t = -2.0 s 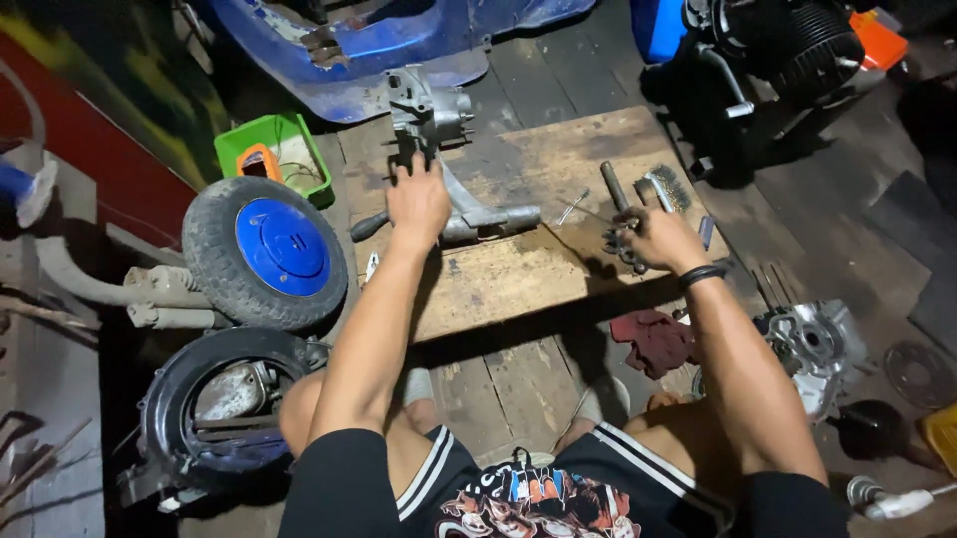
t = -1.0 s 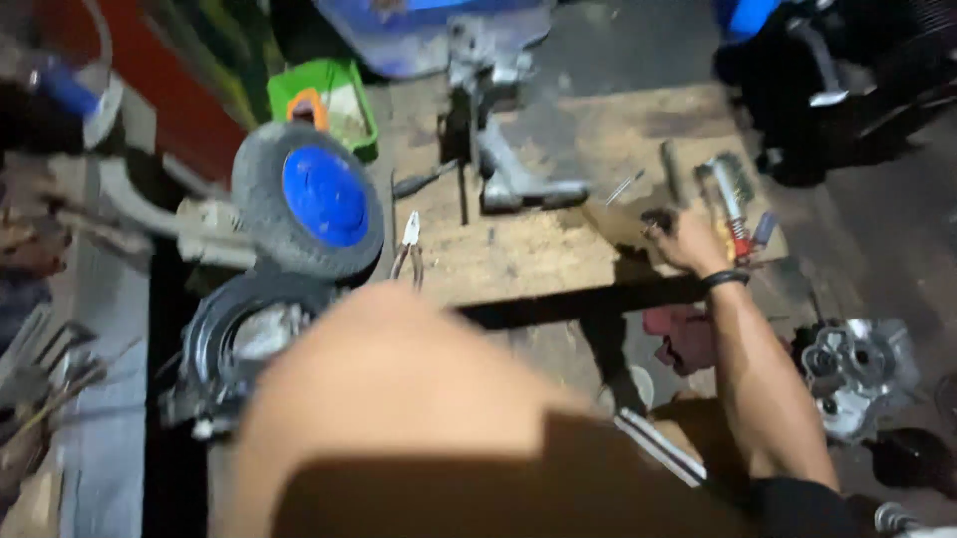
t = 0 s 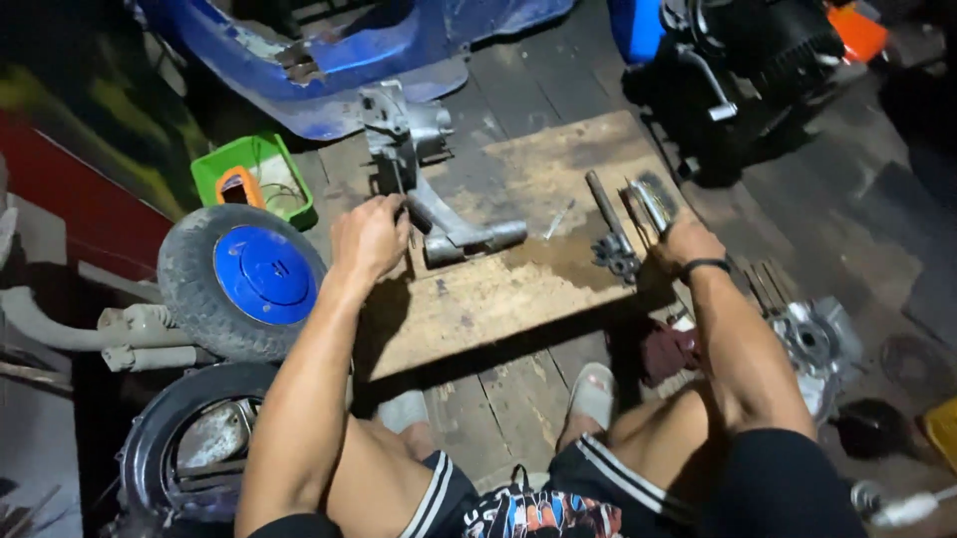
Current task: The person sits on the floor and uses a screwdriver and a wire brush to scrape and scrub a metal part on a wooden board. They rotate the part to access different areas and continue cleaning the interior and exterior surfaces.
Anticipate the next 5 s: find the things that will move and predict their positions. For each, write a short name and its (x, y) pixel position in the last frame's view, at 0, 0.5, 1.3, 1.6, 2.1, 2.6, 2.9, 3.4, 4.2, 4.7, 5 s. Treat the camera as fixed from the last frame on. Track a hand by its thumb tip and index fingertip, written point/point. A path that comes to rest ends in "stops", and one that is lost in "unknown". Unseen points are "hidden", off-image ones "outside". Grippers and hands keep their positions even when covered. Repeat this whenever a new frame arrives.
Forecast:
grey metal engine casing with tubular arm: (423, 187) (409, 172) (384, 154) (395, 147) (397, 110) (471, 119) (511, 127) (635, 144) (644, 151) (520, 101) (405, 119)
short grey-handled screwdriver: (354, 229) (354, 229) (354, 229) (354, 229) (354, 229) (354, 229) (354, 229) (354, 229) (354, 229) (369, 216) (344, 238)
left hand: (404, 217)/(403, 203) (411, 217)/(401, 215) (419, 220)/(415, 215) (432, 217)/(422, 212) (472, 217)/(460, 196) (519, 244)/(508, 221) (544, 257)/(539, 232) (565, 272)/(586, 251) (429, 245)/(434, 256) (348, 220)/(351, 216) (347, 255)/(329, 251)
right hand: (668, 233)/(683, 211) (619, 205)/(631, 203) (364, 125)/(390, 80) (375, 112)/(396, 78) (442, 44)/(457, 49) (541, 98)/(553, 70) (592, 125)/(599, 103) (680, 156)/(709, 129) (697, 164)/(714, 141) (586, 112)/(613, 53) (433, 113)/(440, 56)

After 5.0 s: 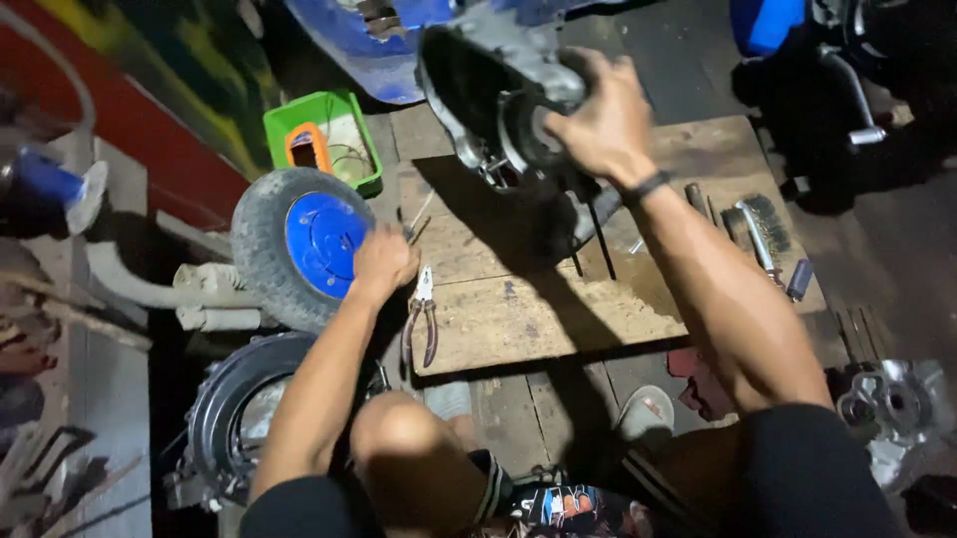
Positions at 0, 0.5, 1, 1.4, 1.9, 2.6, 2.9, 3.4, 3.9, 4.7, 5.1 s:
grey metal engine casing with tubular arm: (516, 123) (447, 171) (448, 198) (466, 200) (739, 331) (739, 331) (739, 331) (739, 331) (739, 331) (739, 331) (512, 195)
short grey-handled screwdriver: (416, 226) (416, 299) (401, 310) (453, 295) outside outside hidden hidden hidden hidden hidden
pliers with dark red handles: (422, 314) (414, 313) (405, 321) (467, 314) (948, 400) outside hidden hidden hidden hidden hidden
left hand: (416, 245)/(398, 236) (435, 315)/(406, 293) (420, 334)/(399, 300) (470, 303)/(464, 279) (853, 383)/(841, 338) outside outside outside outside/(886, 520) (610, 270)/(623, 214) (577, 236)/(605, 242)
right hand: (546, 117)/(566, 51) (441, 144)/(453, 87) (426, 171)/(433, 121) (474, 145)/(493, 93) (836, 337)/(822, 317) outside outside outside outside (692, 237)/(692, 238) (654, 238)/(653, 216)

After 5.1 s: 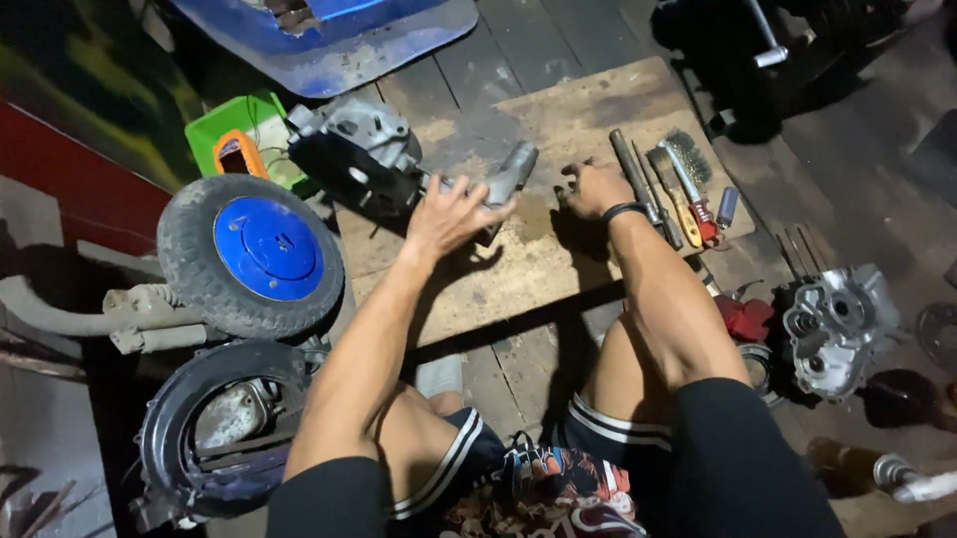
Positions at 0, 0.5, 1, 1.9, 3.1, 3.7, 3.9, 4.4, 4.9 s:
grey metal engine casing with tubular arm: (396, 167) (413, 162) (421, 183) (316, 176) (329, 188) (439, 174) (438, 176) (436, 178) (454, 147)
left hand: (480, 201)/(505, 202) (475, 189)/(472, 188) (416, 173)/(408, 146) (228, 190)/(206, 177) (234, 233)/(225, 241) (333, 200)/(306, 203) (331, 197)/(304, 202) (340, 188)/(309, 187) (353, 138)/(326, 106)
right hand: (567, 195)/(566, 173) (534, 161)/(540, 174) (520, 167)/(530, 167) (449, 171)/(446, 157) (471, 112)/(489, 96) (537, 111)/(559, 106) (544, 103)/(563, 95) (550, 113)/(558, 102) (596, 74)/(594, 71)

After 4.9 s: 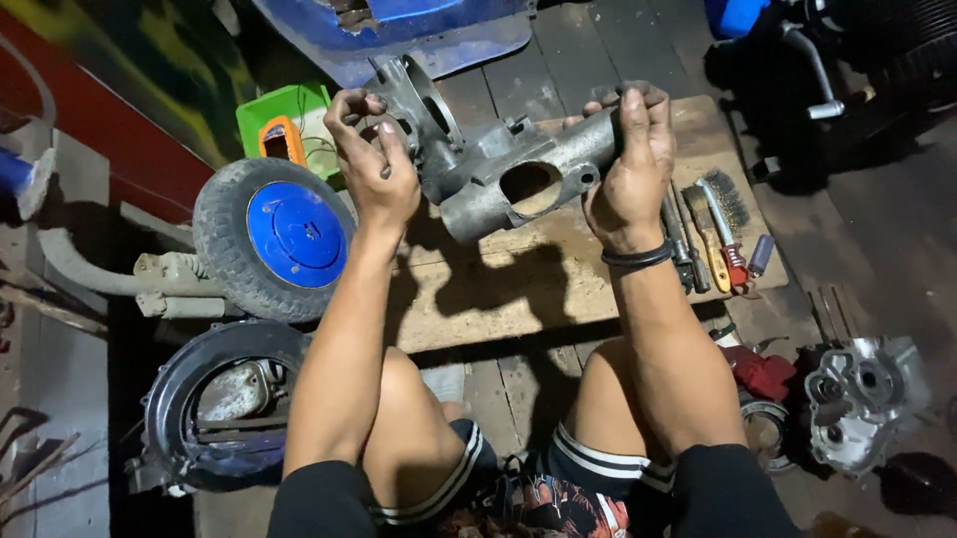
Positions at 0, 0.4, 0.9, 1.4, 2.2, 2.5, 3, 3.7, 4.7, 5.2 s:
grey metal engine casing with tubular arm: (478, 152) (493, 146) (493, 149) (485, 148) (510, 139) (503, 143) (504, 152) (490, 154) stops
long dark-handled screwdriver: (692, 247) (692, 247) (692, 247) (692, 247) (692, 247) (691, 229) (902, 139) hidden hidden (575, 253)
left hand: (382, 131)/(359, 97) (394, 121)/(348, 70) (434, 124)/(350, 85) (487, 218)/(459, 143) (495, 221)/(486, 151) (497, 219)/(488, 151) (511, 223)/(488, 153) (504, 215)/(486, 157) (506, 224)/(483, 157) (498, 225)/(486, 166)
right hand: (632, 96)/(631, 93) (650, 88)/(644, 95) (649, 91)/(652, 91) (633, 88)/(633, 94) (699, 248)/(713, 244) (693, 255)/(708, 256) (950, 133)/(956, 132) (850, 232)/(751, 223) (837, 292)/(751, 238) (866, 292)/(778, 247)

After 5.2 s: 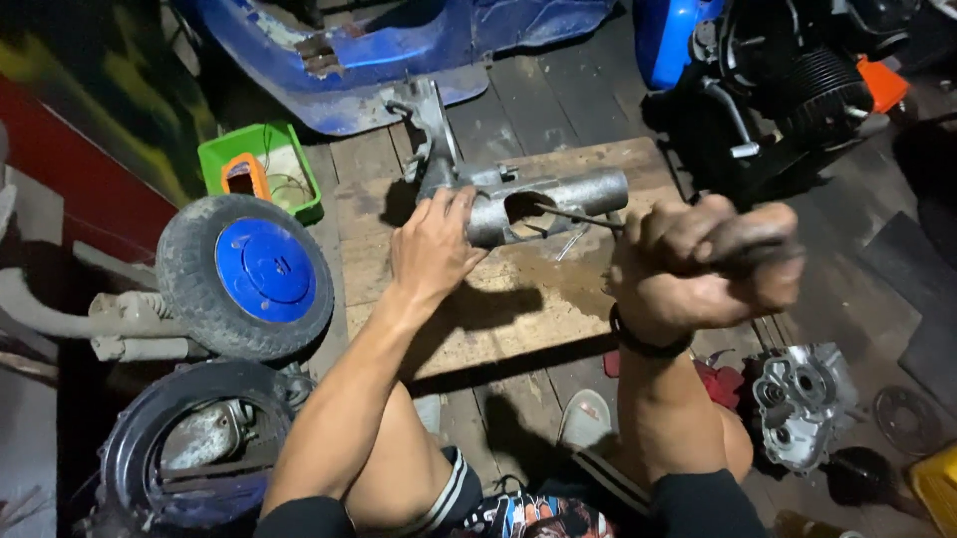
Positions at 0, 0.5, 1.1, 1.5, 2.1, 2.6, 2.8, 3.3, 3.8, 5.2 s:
long dark-handled screwdriver: (636, 229) (605, 229) (596, 233) (579, 243) (563, 247) (524, 257) (509, 252) (528, 247) (495, 256) (547, 280)
right hand: (802, 284)/(732, 254) (749, 255)/(689, 233) (713, 250)/(658, 244) (739, 310)/(685, 285) (721, 312)/(662, 278) (633, 329)/(595, 294) (599, 315)/(590, 273) (654, 292)/(609, 258) (597, 269)/(580, 277) (697, 321)/(634, 291)

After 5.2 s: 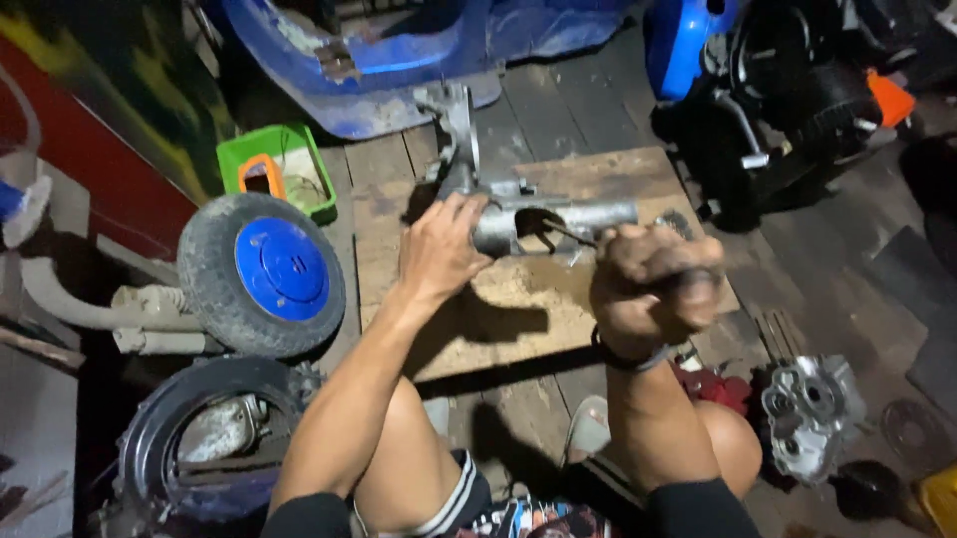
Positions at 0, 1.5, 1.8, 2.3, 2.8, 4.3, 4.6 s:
long dark-handled screwdriver: (610, 250) (640, 250) (628, 245) (604, 243) (605, 244) (588, 269) (602, 270)
left hand: (487, 256)/(484, 202) (491, 265)/(483, 201) (487, 262)/(485, 207) (487, 262)/(485, 209) (486, 265)/(486, 206) (491, 260)/(494, 216) (491, 261)/(495, 219)
right hand: (724, 313)/(658, 286) (793, 291)/(721, 278) (756, 298)/(719, 255) (715, 271)/(665, 254) (719, 301)/(688, 258) (665, 345)/(607, 325) (696, 350)/(649, 330)

